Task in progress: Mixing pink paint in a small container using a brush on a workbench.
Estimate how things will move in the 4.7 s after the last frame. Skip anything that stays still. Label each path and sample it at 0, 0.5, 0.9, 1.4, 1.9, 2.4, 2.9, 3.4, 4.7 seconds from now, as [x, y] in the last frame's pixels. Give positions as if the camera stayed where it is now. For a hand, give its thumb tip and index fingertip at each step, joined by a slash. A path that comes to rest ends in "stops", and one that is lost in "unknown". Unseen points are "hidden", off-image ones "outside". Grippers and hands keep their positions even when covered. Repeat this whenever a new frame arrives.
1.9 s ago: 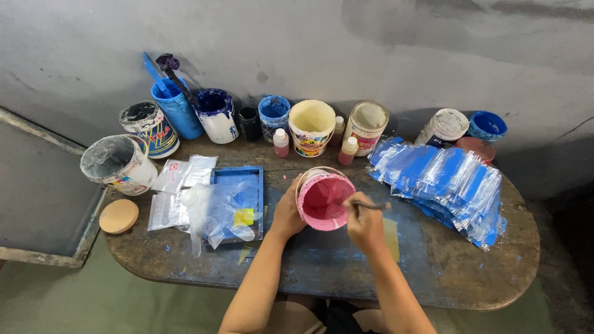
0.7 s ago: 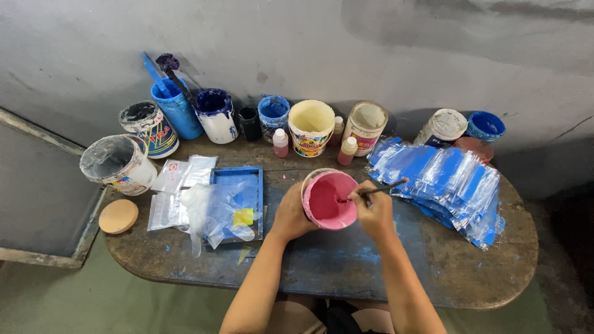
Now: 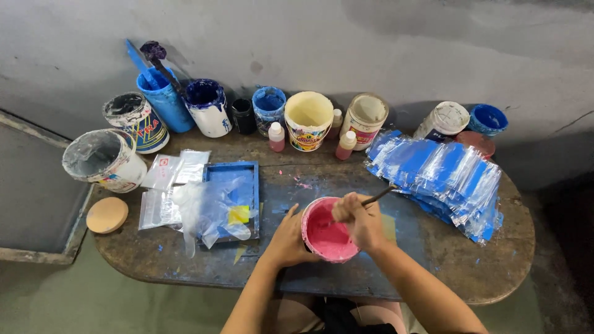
small bucket of pink paint: [331, 229] [333, 228] [336, 229] [331, 215] [331, 216] [326, 214] [329, 212] [329, 212] [334, 213]
long wooden stirring brush: [362, 203] [362, 204] [376, 214] [379, 226] [371, 243] [363, 236] [375, 227] [398, 245] [400, 234]
left hand: [329, 261]/[320, 213] [330, 261]/[320, 212] [326, 244]/[317, 203] [320, 224]/[311, 189] [321, 218]/[309, 191] [315, 215]/[303, 190] [324, 214]/[307, 188] [324, 218]/[305, 192] [326, 220]/[310, 192]
right hand: [351, 192]/[354, 217] [357, 188]/[359, 214] [373, 200]/[373, 224] [381, 214]/[372, 232] [378, 233]/[367, 250] [368, 224]/[361, 243] [378, 217]/[370, 235] [408, 235]/[395, 255] [411, 220]/[398, 242]

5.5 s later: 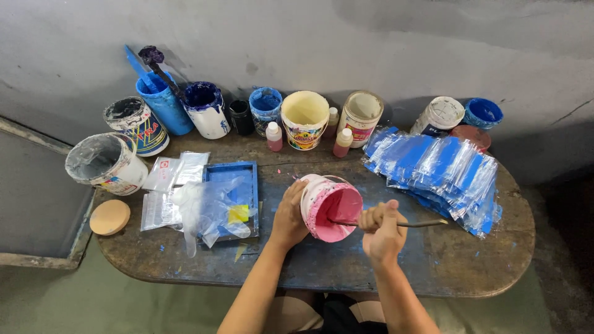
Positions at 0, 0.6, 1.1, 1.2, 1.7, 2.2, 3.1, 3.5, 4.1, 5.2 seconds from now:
small bucket of pink paint: [331, 209] [330, 208] [328, 208] [328, 208] [326, 207] [324, 204] [319, 201] stops
long wooden stirring brush: [387, 224] [391, 233] [388, 224] [379, 219] [366, 216] [362, 216] [364, 210] [396, 210] [367, 167] [317, 195]
left hand: [323, 215]/[307, 190] [323, 215]/[304, 188] [322, 214]/[303, 188] [323, 214]/[305, 187] [322, 216]/[302, 187] [320, 213]/[300, 185] [319, 214]/[297, 182] stops
right hand: [397, 202]/[384, 230] [403, 216]/[385, 235] [398, 206]/[383, 228] [385, 199]/[371, 222] [373, 196]/[360, 220] [370, 198]/[355, 220] [370, 193]/[360, 215] [415, 195]/[390, 216] [366, 146]/[355, 176] [295, 186]/[309, 206]

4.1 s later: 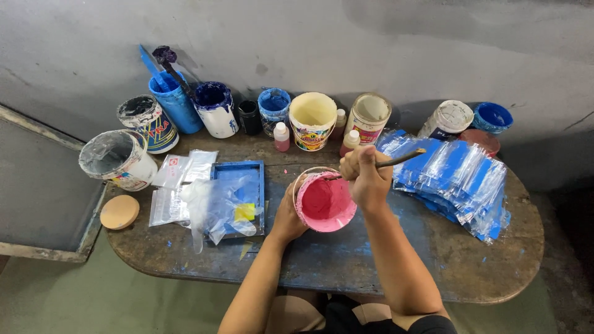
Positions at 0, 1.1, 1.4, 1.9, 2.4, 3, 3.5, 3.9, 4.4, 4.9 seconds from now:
long wooden stirring brush: [375, 166] [324, 193] [325, 203] [364, 193] [366, 192] [381, 197] [374, 188] [383, 195] [381, 211] [360, 200]
right hand: [375, 145]/[363, 175] [303, 183]/[316, 204] [307, 197]/[322, 215] [358, 177]/[352, 201] [363, 177]/[360, 201] [376, 185]/[372, 207] [365, 175]/[363, 197] [384, 177]/[376, 202] [389, 191]/[372, 217] [352, 185]/[346, 207]

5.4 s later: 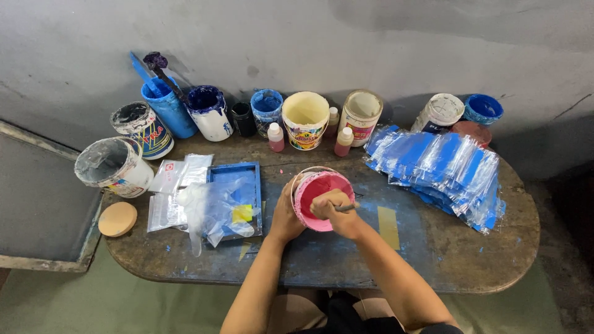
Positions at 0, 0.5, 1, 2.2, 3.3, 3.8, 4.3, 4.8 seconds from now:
long wooden stirring brush: [340, 208] [352, 187] [353, 195] [374, 209] [374, 215] [374, 216] [376, 222] [369, 234]
right hand: [321, 199]/[328, 221] [342, 170]/[337, 195] [341, 184]/[346, 206] [373, 195]/[367, 216] [380, 201]/[365, 217] [376, 202]/[364, 219] [373, 211]/[369, 229] [367, 215]/[360, 240]

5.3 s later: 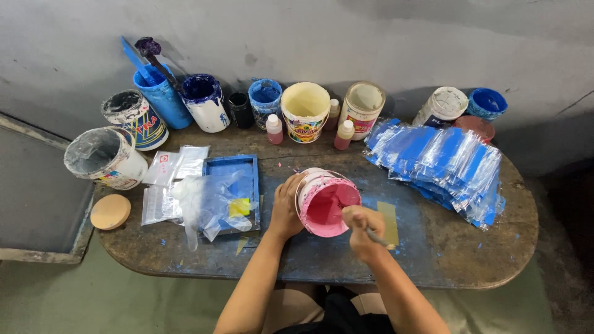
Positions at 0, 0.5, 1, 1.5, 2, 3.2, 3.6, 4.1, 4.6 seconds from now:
long wooden stirring brush: [365, 229] [365, 218] [377, 224] [384, 216] [384, 212] [363, 214] [368, 218] [374, 215] [381, 216]
right hand: [358, 213]/[355, 230] [361, 198]/[356, 223] [377, 209]/[367, 226] [391, 201]/[374, 216] [390, 194]/[373, 215] [361, 197]/[356, 219] [371, 203]/[358, 224] [374, 202]/[365, 221] [383, 199]/[373, 219]

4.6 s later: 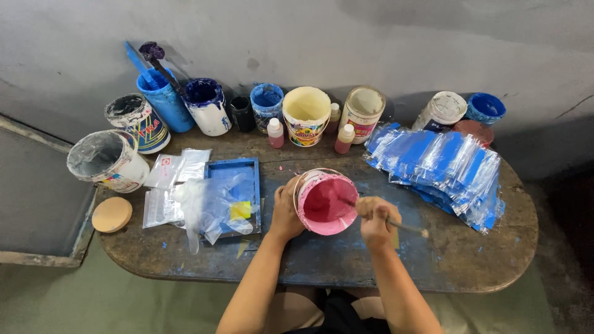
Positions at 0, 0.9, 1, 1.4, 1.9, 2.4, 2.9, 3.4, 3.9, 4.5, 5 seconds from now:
long wooden stirring brush: [382, 219] [362, 219] [375, 216] [381, 216] [386, 214] [376, 221] [379, 212] [369, 212] [360, 215] [354, 252] [358, 246]
left hand: [319, 211]/[303, 182] [321, 213]/[305, 182] [319, 212]/[304, 182] [318, 210]/[304, 179] [320, 210]/[306, 178] [322, 210]/[308, 178] [327, 208]/[314, 177] [325, 210]/[311, 178] [320, 207]/[308, 175] [320, 212]/[309, 179] [321, 213]/[309, 181]
right hand: [384, 202]/[375, 223] [360, 203]/[349, 225] [368, 201]/[359, 217] [383, 202]/[366, 221] [393, 200]/[374, 217] [378, 211]/[363, 224] [383, 194]/[369, 217] [366, 194]/[357, 216] [356, 197]/[347, 219] [349, 235]/[342, 252] [354, 229]/[345, 247]

